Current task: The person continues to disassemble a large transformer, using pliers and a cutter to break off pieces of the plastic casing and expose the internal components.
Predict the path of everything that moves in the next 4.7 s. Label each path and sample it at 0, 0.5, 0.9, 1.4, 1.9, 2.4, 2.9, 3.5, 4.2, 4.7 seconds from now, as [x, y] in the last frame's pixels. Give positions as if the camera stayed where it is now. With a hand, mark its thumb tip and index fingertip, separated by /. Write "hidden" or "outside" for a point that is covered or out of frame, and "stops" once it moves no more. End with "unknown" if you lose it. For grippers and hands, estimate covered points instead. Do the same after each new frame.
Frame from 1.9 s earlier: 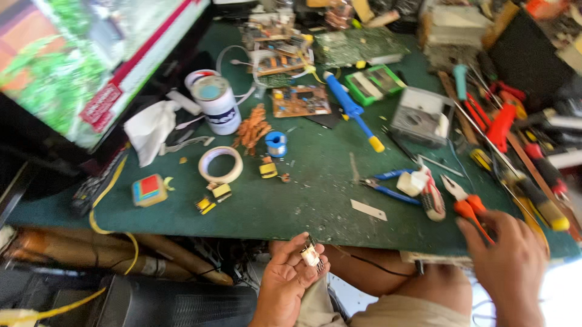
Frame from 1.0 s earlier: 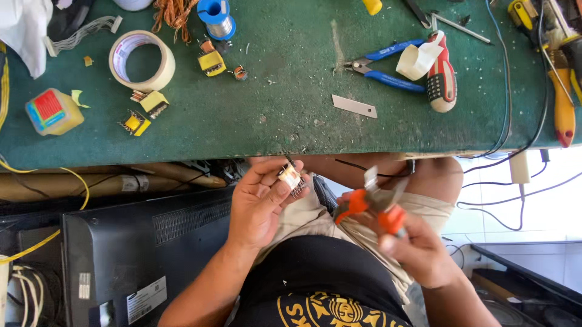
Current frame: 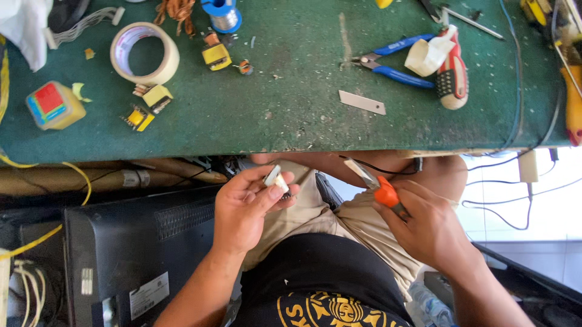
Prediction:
small transformer wrapped in cream tape: [277, 182] [302, 181] [299, 186] [299, 182] [274, 183] [294, 180] [277, 183] [303, 179] [329, 188] [325, 185]
orange-handled combination pliers: [383, 191] [357, 198] [358, 201] [358, 197] [380, 185] [359, 198] [376, 186] [502, 66] [510, 68] [510, 68]
left hand: [278, 190]/[276, 171] [303, 198]/[299, 171] [301, 199]/[302, 177] [303, 201]/[295, 171] [277, 194]/[268, 175] [288, 187]/[289, 166] [270, 190]/[268, 172] [297, 187]/[301, 160] [322, 190]/[329, 167] [312, 191]/[313, 183]
right hand: [376, 206]/[381, 199] [363, 217]/[369, 203] [365, 214]/[368, 200] [366, 217]/[373, 205] [372, 191]/[389, 197] [359, 221]/[360, 204] [373, 203]/[381, 193] [491, 92]/[510, 98] [339, 185]/[341, 171] [328, 197]/[337, 184]

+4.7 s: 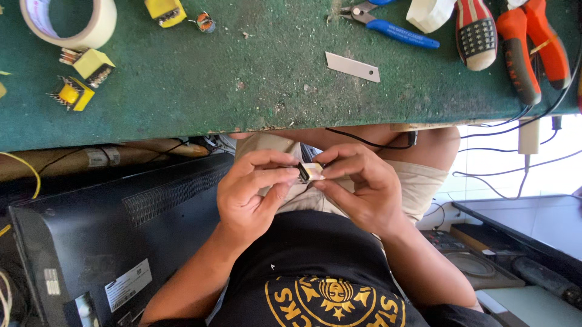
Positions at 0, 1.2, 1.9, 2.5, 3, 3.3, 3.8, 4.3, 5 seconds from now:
small transformer wrapped in cream tape: [310, 172] [297, 172] [303, 180] [296, 179] [298, 174] [298, 171] [292, 169] [298, 168] [280, 173]
left hand: [296, 179]/[296, 172] [299, 186]/[286, 160] [306, 187]/[301, 172] [294, 193]/[284, 160] [307, 183]/[298, 163] [296, 187]/[290, 149] [295, 182]/[292, 160] [304, 179]/[295, 153] [274, 169]/[276, 126]
right hand: [314, 184]/[324, 171] [307, 190]/[307, 171] [311, 169]/[312, 175] [369, 102]/[364, 103] [310, 165]/[306, 166] [315, 165]/[312, 170] [306, 169]/[309, 166] [313, 168]/[316, 173] [323, 155]/[324, 157]

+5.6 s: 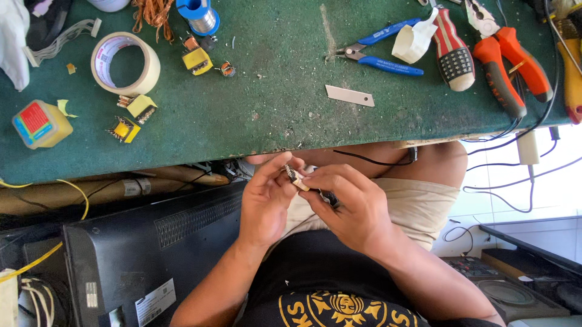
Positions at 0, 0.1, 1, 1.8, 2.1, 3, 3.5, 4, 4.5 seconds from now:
small transformer wrapped in cream tape: [296, 178] [292, 178] [292, 182] [285, 95] [279, 110] [275, 100] [279, 100] [282, 104] [284, 103]
silver snap-off cutter blade: [350, 95] [350, 95] [350, 95] [321, 98] [309, 99] [293, 106] [292, 108] [293, 105] [299, 105]
left hand: [296, 187]/[286, 153] [301, 192]/[285, 156] [293, 194]/[283, 160] [289, 101]/[281, 76] [283, 117]/[270, 91] [282, 118]/[266, 88] [285, 117]/[268, 90] [286, 121]/[271, 91] [289, 119]/[274, 89]
right hand: [302, 191]/[300, 180] [305, 187]/[300, 186] [354, 128]/[360, 123] unknown

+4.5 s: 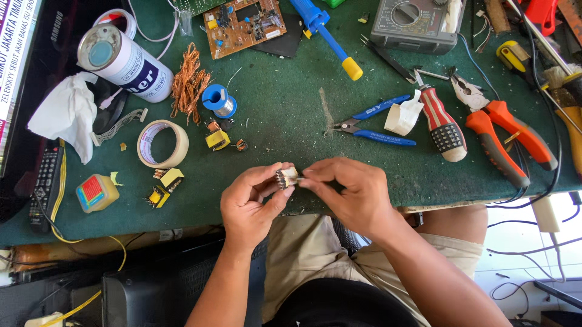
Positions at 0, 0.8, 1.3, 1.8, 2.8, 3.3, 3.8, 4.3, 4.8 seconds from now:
small transformer wrapped in cream tape: [286, 177] [292, 176] [288, 180] [292, 194] [288, 192] [282, 191] [285, 186] [280, 172] [279, 173]
silver snap-off cutter blade: [299, 179] hidden hidden [298, 165] stops
left hand: [291, 190]/[278, 166] [293, 183]/[288, 173] [292, 189]/[280, 171] [295, 194]/[289, 182] [291, 210]/[285, 185] [287, 200]/[288, 186] [287, 198]/[283, 186] [287, 184]/[279, 161] [284, 186]/[278, 157]
right hand: [304, 181]/[308, 180] [308, 180]/[310, 188] [305, 170]/[313, 156] [299, 186]/[299, 188] [302, 186]/[300, 187] [302, 180]/[303, 188] [302, 176]/[300, 176] [295, 174]/[293, 176] [303, 166]/[299, 173]

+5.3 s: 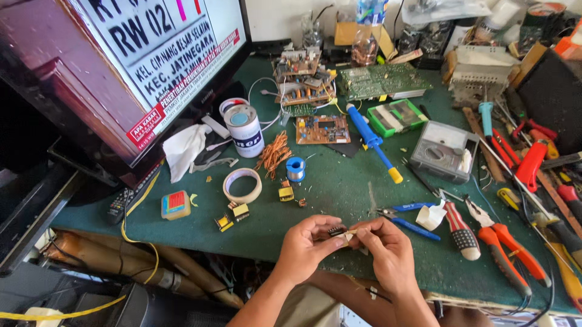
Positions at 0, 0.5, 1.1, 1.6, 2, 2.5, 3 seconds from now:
left hand: [342, 241]/[340, 222] [339, 244]/[334, 223] [335, 235]/[330, 214] stops
right hand: [362, 229]/[359, 238] [365, 231]/[363, 236] [350, 231]/[348, 232] [357, 228]/[355, 230] [349, 233]/[347, 235] [361, 231]/[360, 226] [355, 238]/[355, 235]

